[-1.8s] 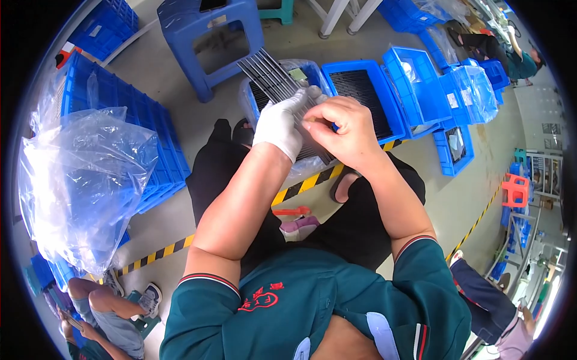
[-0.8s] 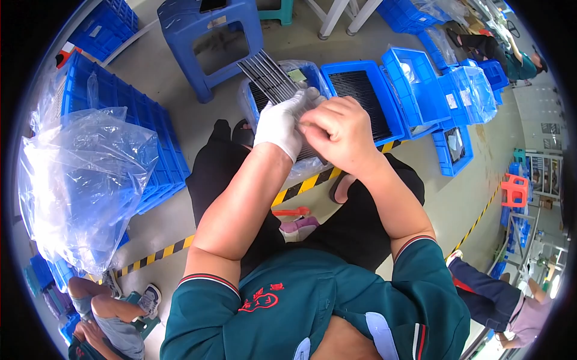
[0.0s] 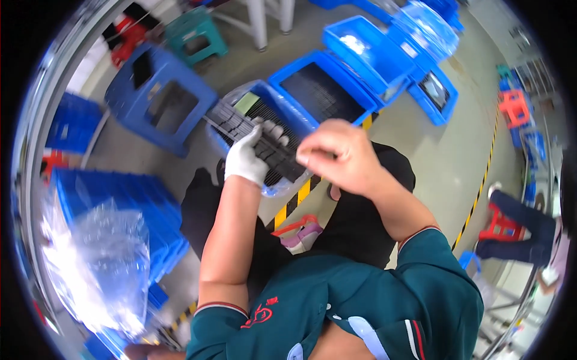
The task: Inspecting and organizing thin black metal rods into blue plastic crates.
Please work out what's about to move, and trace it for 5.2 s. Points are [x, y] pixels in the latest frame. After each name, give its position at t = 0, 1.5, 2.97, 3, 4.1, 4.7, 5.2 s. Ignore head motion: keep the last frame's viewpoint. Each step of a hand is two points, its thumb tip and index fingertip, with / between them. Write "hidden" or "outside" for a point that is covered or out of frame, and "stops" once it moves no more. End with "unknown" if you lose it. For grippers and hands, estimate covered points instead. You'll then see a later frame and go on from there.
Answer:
bundle of thin black metal rods: hidden hidden hidden hidden [278, 136] [281, 122] [256, 124]
small brass-handled pin tool: [309, 154] hidden [384, 179] [383, 178] [371, 172] [352, 131] [331, 94]
left hand: [259, 125]/[260, 120] [346, 115]/[340, 108] [254, 143]/[249, 132] [253, 142]/[248, 131] [281, 131]/[287, 127] [277, 103]/[287, 98] [265, 119]/[272, 105]
right hand: [303, 158]/[305, 154] [414, 167]/[413, 158] [381, 186]/[378, 174] [381, 186]/[377, 173] [366, 177]/[369, 167] [344, 116]/[340, 113] [335, 96]/[331, 92]

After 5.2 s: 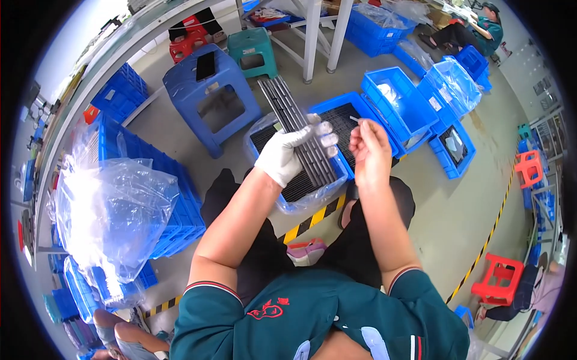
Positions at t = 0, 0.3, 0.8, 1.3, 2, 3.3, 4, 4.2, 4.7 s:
bundle of thin black metal rods: [300, 130] [321, 155] [326, 173] [326, 174] [322, 168] [321, 168] [301, 154] [301, 154] [298, 151]
small brass-handled pin tool: [360, 121] [339, 124] [306, 130] [310, 117] [315, 111] [314, 109] [321, 131] [320, 130] [308, 136]
left hand: [308, 128]/[315, 120] [329, 161]/[339, 157] [335, 166]/[346, 168] [335, 170]/[348, 169] [332, 166]/[343, 164] [331, 167]/[341, 162] [312, 153]/[319, 145] [313, 153]/[320, 144] [310, 149]/[313, 140]
right hand: [363, 123]/[360, 120] [333, 102]/[325, 99] [312, 126]/[308, 126] [311, 120]/[307, 115] [313, 114]/[311, 110] [313, 112]/[311, 108] [320, 135]/[317, 131] [317, 135]/[315, 130] [311, 138]/[310, 134]

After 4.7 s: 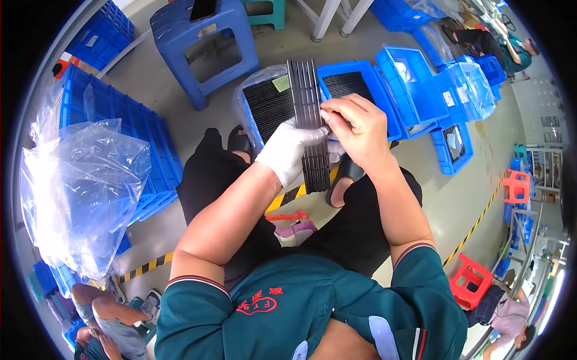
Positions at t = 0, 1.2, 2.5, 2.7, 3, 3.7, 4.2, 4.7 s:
small brass-handled pin tool: [328, 111] hidden [320, 106] [320, 107] [320, 109] [321, 104] [321, 101] [314, 111]
right hand: [330, 114]/[331, 109] [319, 115]/[319, 112] [319, 110]/[320, 105] [315, 114]/[314, 111] [318, 110]/[318, 106] [312, 115]/[314, 113] [316, 107]/[318, 100] [314, 114]/[315, 108]

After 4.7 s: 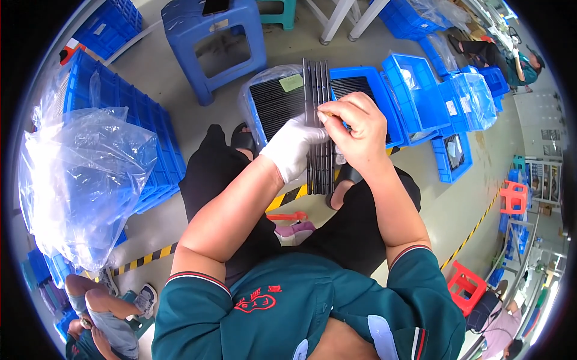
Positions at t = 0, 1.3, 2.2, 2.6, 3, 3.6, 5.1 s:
bundle of thin black metal rods: [318, 126] [327, 131] [326, 131] [322, 131] [318, 126] [318, 128] [298, 112]
left hand: [330, 128]/[337, 115] [340, 136]/[349, 124] [341, 137]/[345, 125] [334, 133]/[339, 124] [331, 127]/[337, 116] [331, 129]/[335, 120] [303, 94]/[315, 96]

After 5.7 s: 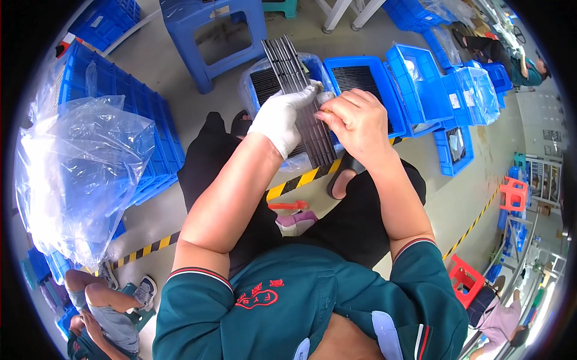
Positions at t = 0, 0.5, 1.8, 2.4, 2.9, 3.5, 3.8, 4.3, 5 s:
small brass-handled pin tool: [325, 112] [360, 89] [322, 106] [323, 104] [326, 102] [315, 113] [318, 107] [322, 105] [313, 112]
right hand: [323, 115]/[331, 112] [354, 89]/[362, 89] [325, 107]/[332, 104] [320, 108]/[325, 103] [323, 106]/[328, 102] [312, 116]/[319, 111] [316, 110]/[320, 104] [317, 110]/[321, 105] [309, 116]/[315, 110]

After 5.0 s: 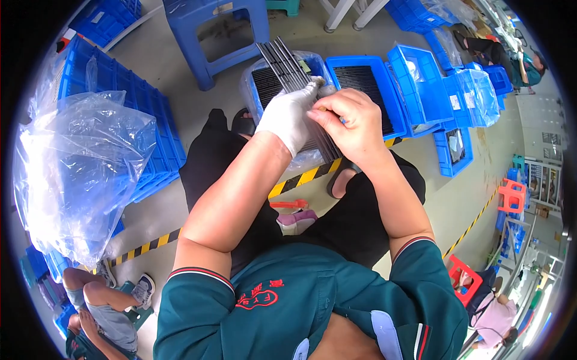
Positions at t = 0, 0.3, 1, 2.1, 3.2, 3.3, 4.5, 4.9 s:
bundle of thin black metal rods: [300, 99] [301, 97] [350, 120] [363, 109] hidden hidden hidden hidden
small brass-handled pin tool: [318, 111] hidden hidden [434, 187] [435, 186] [436, 186] [425, 199] [414, 197]
left hand: [312, 82]/[323, 81] [314, 83]/[323, 82] [360, 124]/[360, 124] [368, 118]/[366, 111] [369, 134]/[371, 128] [371, 136]/[374, 131] [329, 146]/[330, 137] [281, 118]/[279, 104]
right hand: [314, 115]/[320, 108] [314, 118]/[319, 112] [389, 197]/[399, 190] [437, 193]/[437, 186] [439, 191]/[438, 187] [439, 191]/[438, 187] [418, 206]/[420, 193] [410, 206]/[413, 192]

